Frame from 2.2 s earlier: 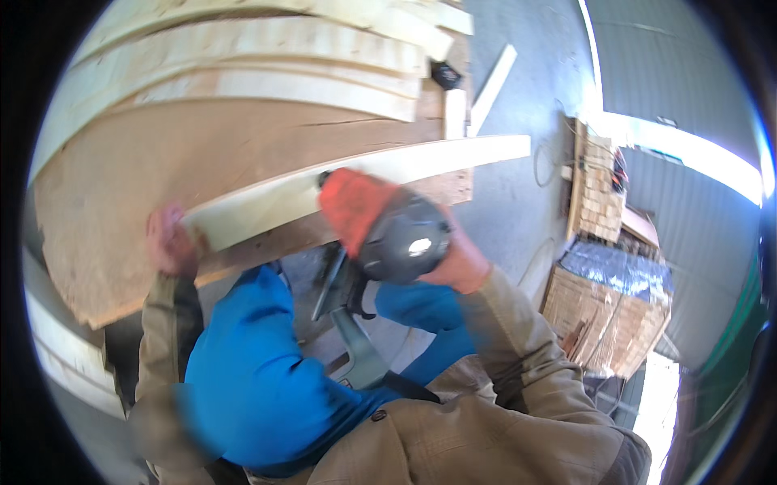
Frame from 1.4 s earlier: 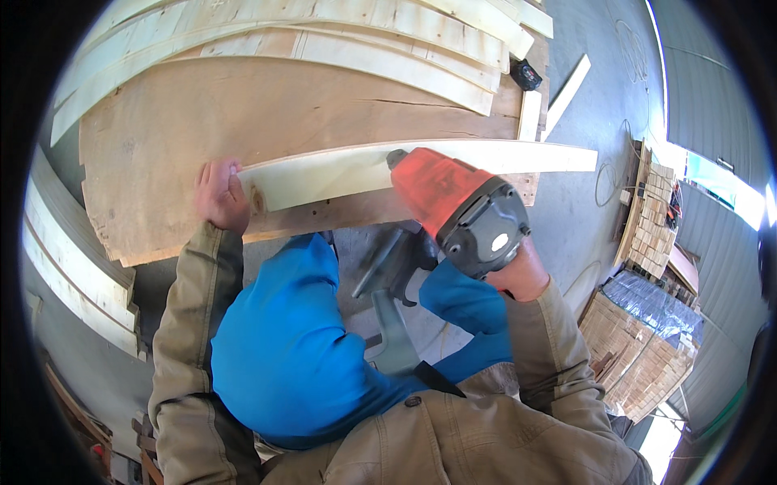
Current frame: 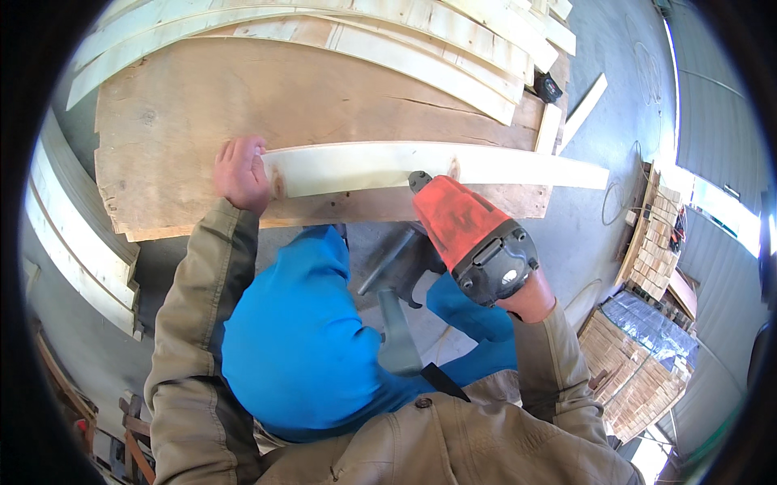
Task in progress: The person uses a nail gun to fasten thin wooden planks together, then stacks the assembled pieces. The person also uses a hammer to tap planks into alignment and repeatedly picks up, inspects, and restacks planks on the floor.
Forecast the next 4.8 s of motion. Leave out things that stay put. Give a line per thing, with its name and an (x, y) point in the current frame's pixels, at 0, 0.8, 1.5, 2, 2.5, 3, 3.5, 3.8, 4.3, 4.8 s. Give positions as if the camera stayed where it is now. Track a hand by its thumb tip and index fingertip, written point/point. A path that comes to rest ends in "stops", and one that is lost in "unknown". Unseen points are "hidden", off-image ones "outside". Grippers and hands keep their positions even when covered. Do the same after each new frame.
red and black nail gun: (471, 236) (357, 222) (383, 212) (373, 208) (321, 189) (318, 183) (309, 189) (313, 186) (334, 215) (409, 209)
curved stack of thin wooden planks: (425, 161) (436, 164) (425, 150) (462, 145) (530, 161) (540, 162) (542, 162) (541, 161) (526, 154) (370, 134)
left hand: (255, 152)/(261, 143) (265, 154)/(262, 136) (265, 204)/(256, 174) (268, 194)/(261, 173) (272, 193)/(264, 173) (276, 187)/(268, 170) (277, 187)/(268, 168) (278, 186)/(268, 168) (277, 184)/(269, 167) (271, 184)/(263, 165)
right hand: (462, 281)/(468, 213) (370, 289)/(352, 211) (387, 291)/(396, 218) (383, 280)/(375, 240) (339, 258)/(329, 221) (328, 257)/(324, 219) (321, 255)/(319, 231) (327, 256)/(326, 231) (344, 278)/(339, 246) (412, 275)/(410, 225)

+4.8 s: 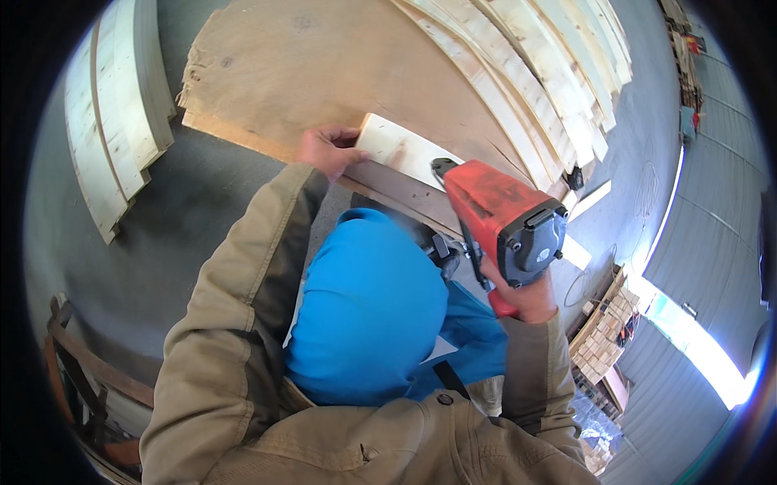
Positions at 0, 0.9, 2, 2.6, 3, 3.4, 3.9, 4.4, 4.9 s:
red and black nail gun: (500, 221) (536, 311) (476, 294) (456, 289) (452, 288) (460, 291) (481, 293) stops
curved stack of thin wooden planks: (419, 155) (481, 176) (481, 176) (481, 176) (470, 176) (468, 179) (461, 189) (448, 193) (443, 191)
left hand: (366, 154)/(362, 134) (289, 140)/(272, 112) (272, 160)/(272, 110) (311, 185)/(322, 133) (326, 169)/(355, 113) (323, 142)/(355, 94) (327, 159)/(353, 127) (317, 161)/(344, 123) (323, 151)/(338, 126)
right hand: (481, 269)/(496, 231) (524, 327)/(527, 321) (469, 305)/(486, 301) (442, 300)/(465, 295) (442, 298)/(463, 297) (459, 304)/(471, 304) (497, 294)/(509, 290) (488, 305)/(497, 302) (496, 306)/(501, 301)

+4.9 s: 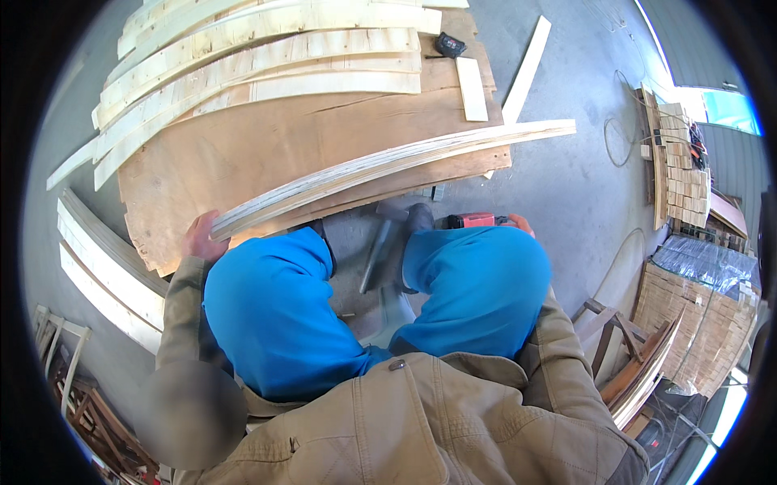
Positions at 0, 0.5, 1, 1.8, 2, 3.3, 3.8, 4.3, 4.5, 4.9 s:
curved stack of thin wooden planks: (382, 164) (368, 135) (400, 132) (492, 165) (491, 165) (528, 196) (520, 194) (515, 185) (513, 180) (493, 181)
left hand: (225, 232)/(217, 212) (197, 250)/(180, 218) (343, 359)/(307, 333) (486, 411)/(493, 406) (508, 411)/(528, 418) (540, 442)/(571, 448) (536, 441)/(565, 437) (543, 439)/(563, 446) (541, 435)/(561, 445) (517, 440)/(538, 448)
right hand: (502, 226)/(510, 216) (546, 209)/(556, 188) (516, 247)/(493, 214) (570, 277)/(528, 228) (581, 277)/(545, 230) (591, 292)/(568, 255) (593, 285)/(554, 241) (592, 256)/(553, 217) (592, 247)/(557, 212) (583, 253)/(559, 221)

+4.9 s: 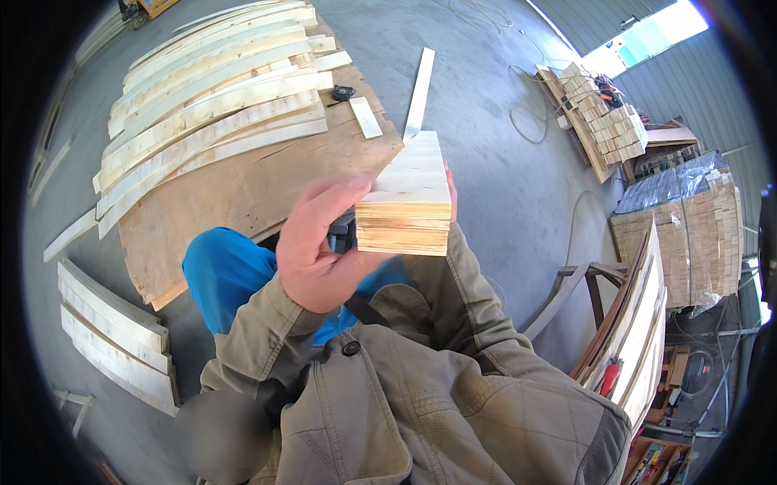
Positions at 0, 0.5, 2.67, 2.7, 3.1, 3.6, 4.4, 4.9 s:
curved stack of thin wooden planks: (410, 184) (409, 187) (410, 93) (399, 96) (300, 108) (251, 217) (280, 238) (322, 233)
left hand: (390, 245)/(364, 192) (364, 273)/(304, 174) (395, 138)/(365, 87) (386, 142)/(354, 98) (266, 170)/(251, 148) (200, 317)/(177, 269) (205, 317)/(186, 279) (252, 316)/(210, 254)
right hand: (448, 164)/(417, 151) (448, 165)/(418, 147) (309, 185)/(311, 164) (304, 193)/(306, 170) (279, 218)/(272, 198) (402, 141)/(368, 149) (426, 159)/(411, 144) (450, 186)/(428, 153)

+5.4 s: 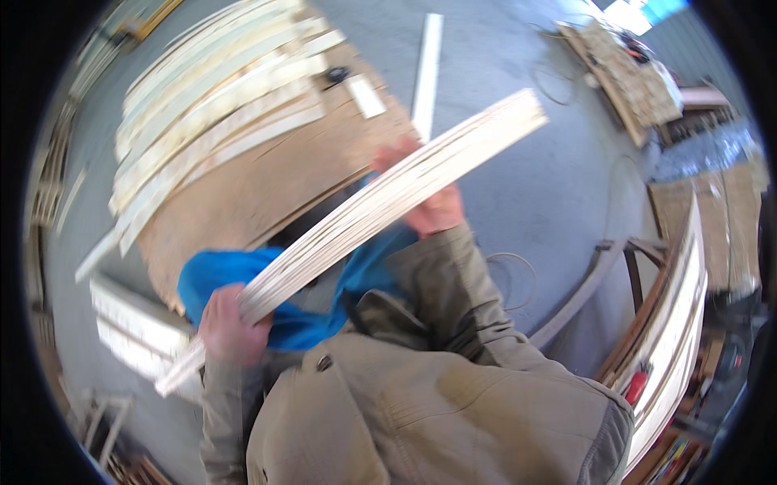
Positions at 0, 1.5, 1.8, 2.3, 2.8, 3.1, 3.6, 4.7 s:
curved stack of thin wooden planks: (358, 218) (173, 338) (175, 331) (213, 177) (284, 145) (307, 154) (315, 166) (299, 163)
left hand: (270, 301)/(246, 285) (163, 312)/(152, 302) (169, 316)/(156, 306) (161, 278)/(138, 259) (246, 196)/(243, 174) (276, 190)/(277, 174) (291, 199)/(288, 174) (211, 159)/(207, 146)
right hand: (430, 196)/(401, 142) (167, 343)/(134, 330) (176, 372)/(136, 327) (210, 224)/(202, 190) (402, 76)/(406, 72) (416, 109)/(416, 116) (411, 131)/(411, 136) (339, 179)/(347, 166)

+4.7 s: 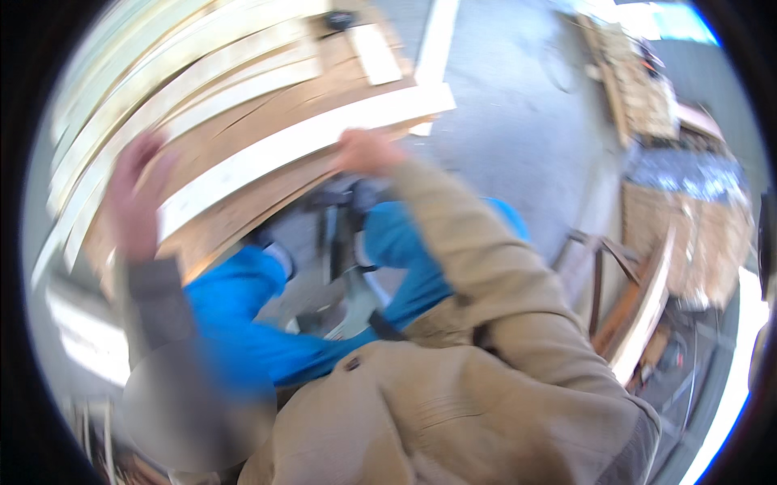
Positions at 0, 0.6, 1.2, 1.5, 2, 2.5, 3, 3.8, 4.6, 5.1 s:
curved stack of thin wooden planks: (285, 145) (228, 177) stops
steel hammer: (331, 222) (337, 225) (348, 218) (371, 252) (335, 178) (322, 166) (334, 148) (311, 151) (304, 169) (308, 165)
left hand: (162, 162)/(155, 137) (166, 248)/(149, 215) (212, 239)/(188, 196) (231, 219)/(210, 184) (165, 195)/(146, 163) (213, 244)/(193, 207) (202, 246)/(193, 208) stops
right hand: (334, 165)/(344, 146) (334, 243)/(345, 235) (334, 238)/(337, 236) (339, 231)/(347, 236) (324, 214)/(337, 213) (312, 192)/(328, 199) (302, 182)/(312, 186) (306, 176)/(325, 183) (300, 187)/(322, 189) (305, 185)/(328, 187)

